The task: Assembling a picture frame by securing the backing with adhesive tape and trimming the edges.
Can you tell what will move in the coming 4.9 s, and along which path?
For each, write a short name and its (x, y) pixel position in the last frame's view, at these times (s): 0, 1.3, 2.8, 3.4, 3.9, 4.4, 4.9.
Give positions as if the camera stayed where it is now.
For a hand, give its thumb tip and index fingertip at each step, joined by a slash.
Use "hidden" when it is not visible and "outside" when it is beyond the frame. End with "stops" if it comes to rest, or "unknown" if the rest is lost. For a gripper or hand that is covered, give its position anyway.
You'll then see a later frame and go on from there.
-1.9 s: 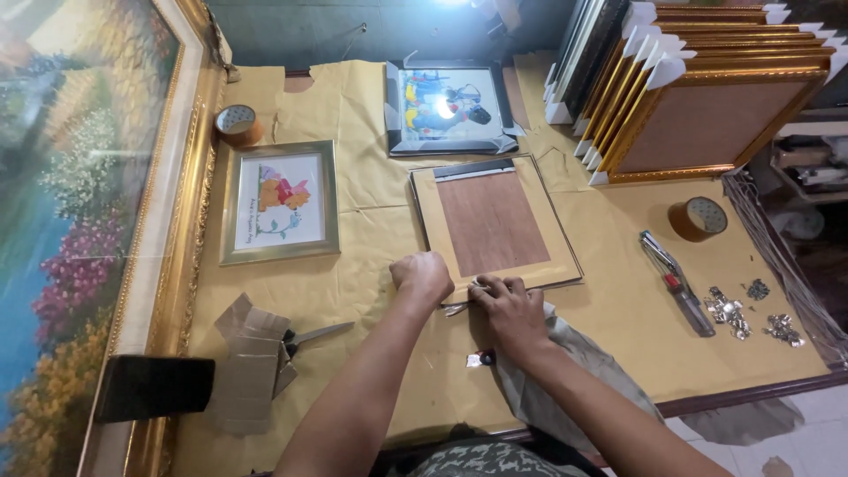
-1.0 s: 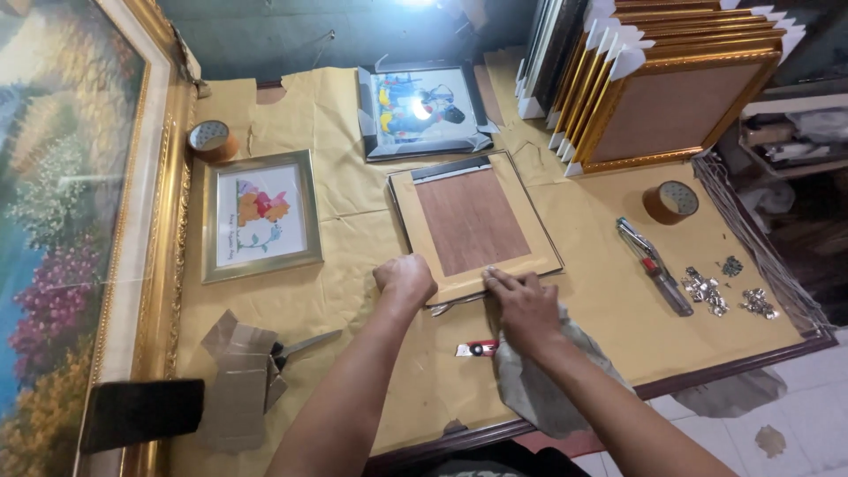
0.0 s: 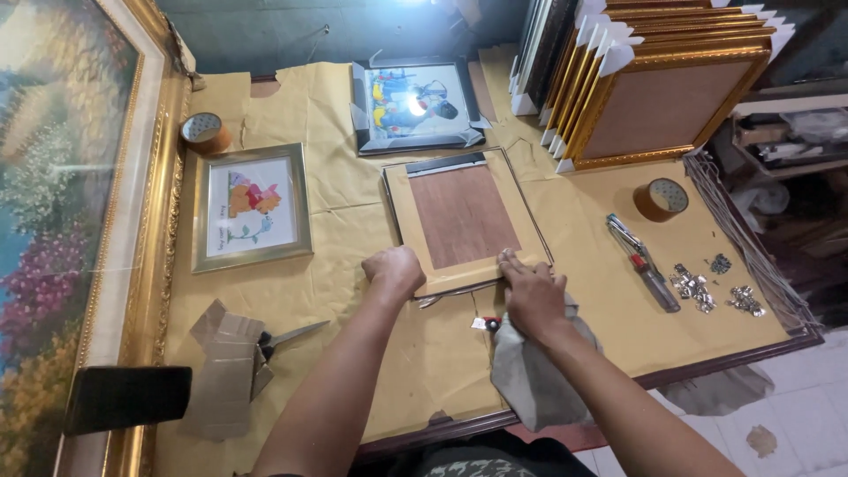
grey cloth rag: (537, 372) (536, 379) (561, 344) stops
red utility knife: (489, 323) (489, 323) (478, 300) (452, 305) (451, 304) (454, 322) (462, 316)
right hand: (511, 290)/(500, 261) (510, 310)/(497, 282) (471, 316)/(482, 306) (436, 298)/(450, 305) (433, 298)/(448, 307) (438, 321)/(452, 338) (450, 314)/(460, 322)

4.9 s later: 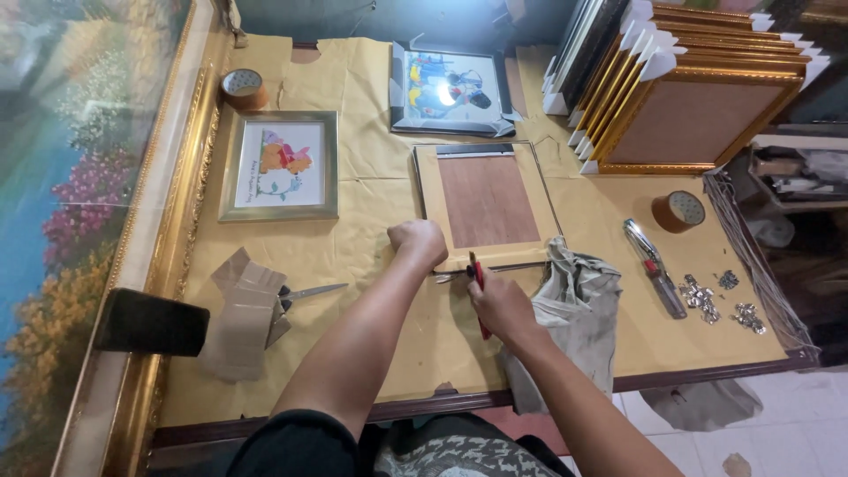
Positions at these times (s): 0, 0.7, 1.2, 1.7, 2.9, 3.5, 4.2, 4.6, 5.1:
picture frame with taped brown backing: (486, 203) (486, 203) (486, 203) (487, 206) (487, 139) (496, 186) (484, 203) stops
red utility knife: (480, 289) (486, 263) (582, 249) (578, 227) (589, 162) (603, 209) (566, 217) (562, 236) (517, 268)
tan tape roll with reddish core: hidden (372, 265) (369, 263) (369, 263) (369, 263) (369, 263) (369, 263) (370, 259) (422, 281)
left hand: (432, 242)/(427, 239) (420, 266)/(405, 243) (445, 268)/(446, 245) (462, 203)/(422, 206) (551, 125)/(566, 126) (441, 194)/(413, 205) (452, 220)/(418, 217) (391, 284)/(378, 261) (449, 283)/(450, 274)
right hand: (470, 283)/(477, 293) (483, 270)/(489, 271) (564, 242)/(568, 245) (567, 222)/(562, 215) (583, 168)/(595, 150) (580, 195)/(582, 204) (555, 208)/(557, 204) (540, 218)/(543, 232) (485, 264)/(485, 260)

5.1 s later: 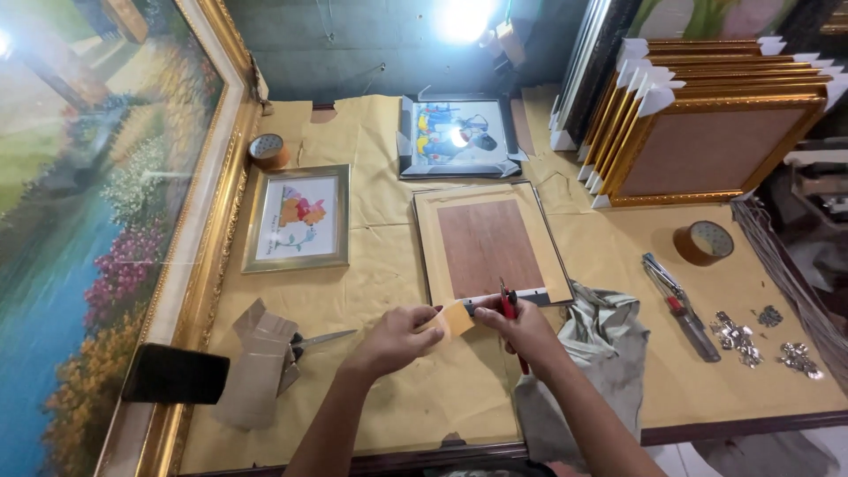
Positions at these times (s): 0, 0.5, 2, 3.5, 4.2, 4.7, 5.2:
grey cloth rag: (590, 372) (590, 372) (590, 372) (590, 372) (590, 372) (569, 384) (525, 388)
red utility knife: (511, 317) (520, 319) (570, 282) (568, 283) (568, 283) (600, 317) (484, 318)
left hand: (437, 336)/(441, 325) (451, 326)/(442, 324) (448, 306)/(421, 291) (443, 308)/(420, 290) stops
right hand: (476, 314)/(479, 309) (481, 317)/(487, 313) (543, 293)/(550, 289) (545, 295)/(563, 271) (544, 295)/(559, 274) (586, 316)/(599, 304) (475, 323)/(477, 296)

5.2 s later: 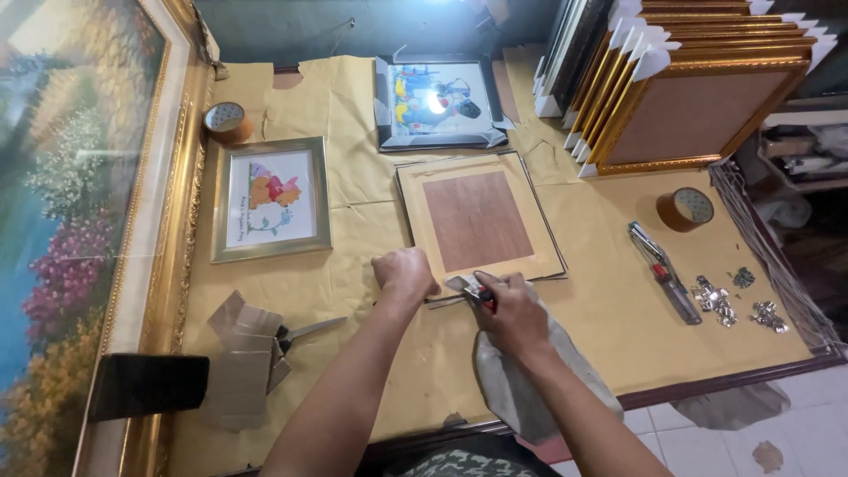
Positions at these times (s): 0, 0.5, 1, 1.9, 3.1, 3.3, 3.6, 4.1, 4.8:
grey cloth rag: (533, 370) (524, 365) (534, 363) (493, 374) (524, 366) (530, 370) (513, 386) (491, 386) (535, 370)
red utility knife: (485, 299) (487, 299) (535, 280) (450, 304) (523, 287) (535, 289) (508, 316) (463, 307) (542, 289)
left hand: (436, 291)/(415, 271) (426, 279)/(416, 272) (420, 274)/(416, 272) stops
right hand: (476, 305)/(477, 278) (486, 303)/(485, 273) (533, 291)/(536, 262) (451, 310)/(442, 280) (520, 294)/(523, 265) (531, 294)/(537, 267) (507, 321)/(507, 287) (466, 313)/(459, 285) (542, 293)/(538, 264)

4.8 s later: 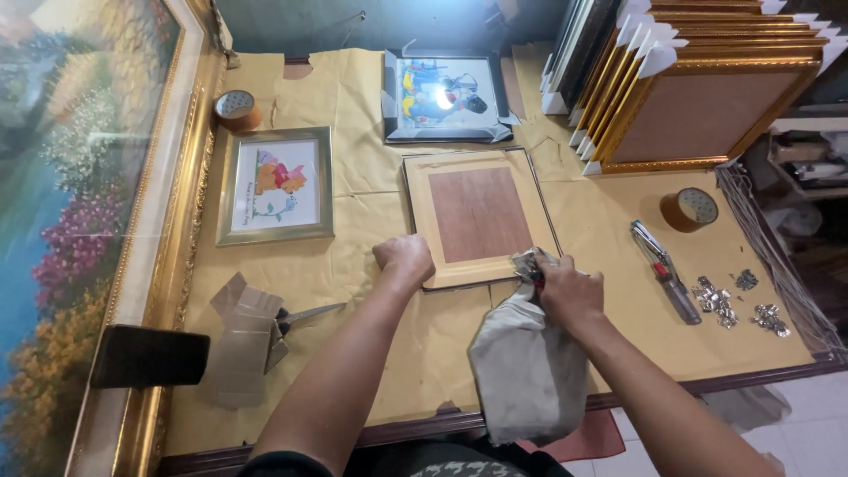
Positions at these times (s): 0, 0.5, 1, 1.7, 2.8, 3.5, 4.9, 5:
grey cloth rag: (529, 359) (483, 370) (531, 365) (623, 305) stops
red utility knife: (538, 280) (447, 297) (538, 294) (513, 276) (457, 296) (458, 308) (476, 294) (479, 294)
left hand: (419, 256)/(414, 257) (421, 257)/(414, 253) (417, 259)/(413, 257) (418, 255)/(416, 256) (418, 257)/(413, 252) (416, 255)/(413, 249) (392, 311)/(382, 292) (394, 316)/(383, 295)
right hand: (538, 283)/(536, 255) (453, 308)/(440, 272) (540, 304)/(527, 269) (493, 268)/(498, 270) (450, 285)/(461, 290) (460, 312)/(462, 332) (476, 311)/(484, 296) (481, 310)/(487, 294)

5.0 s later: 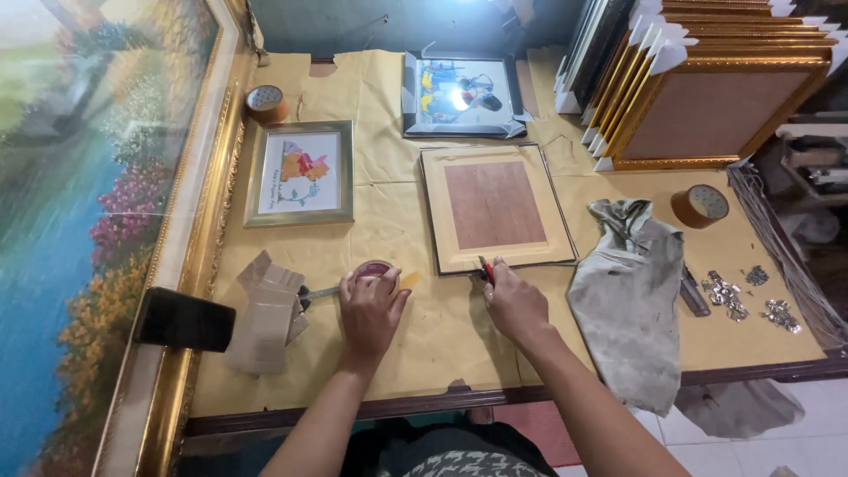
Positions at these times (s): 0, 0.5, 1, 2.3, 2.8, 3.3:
picture frame with taped brown backing: (496, 207) (496, 207) (495, 206) (478, 124) (466, 89) (464, 84)
red utility knife: (489, 274) (554, 271) (587, 232) (566, 147) (538, 102) (543, 104)
left hand: (408, 291)/(398, 271) (470, 302)/(470, 281) (479, 237)/(443, 225) (437, 130)/(416, 131) (431, 95)/(410, 93) (437, 85)/(413, 73)
right hand: (491, 288)/(497, 275) (549, 257)/(550, 267) (574, 231)/(577, 230) (548, 139)/(551, 142) (528, 101)/(528, 104) (534, 90)/(534, 92)

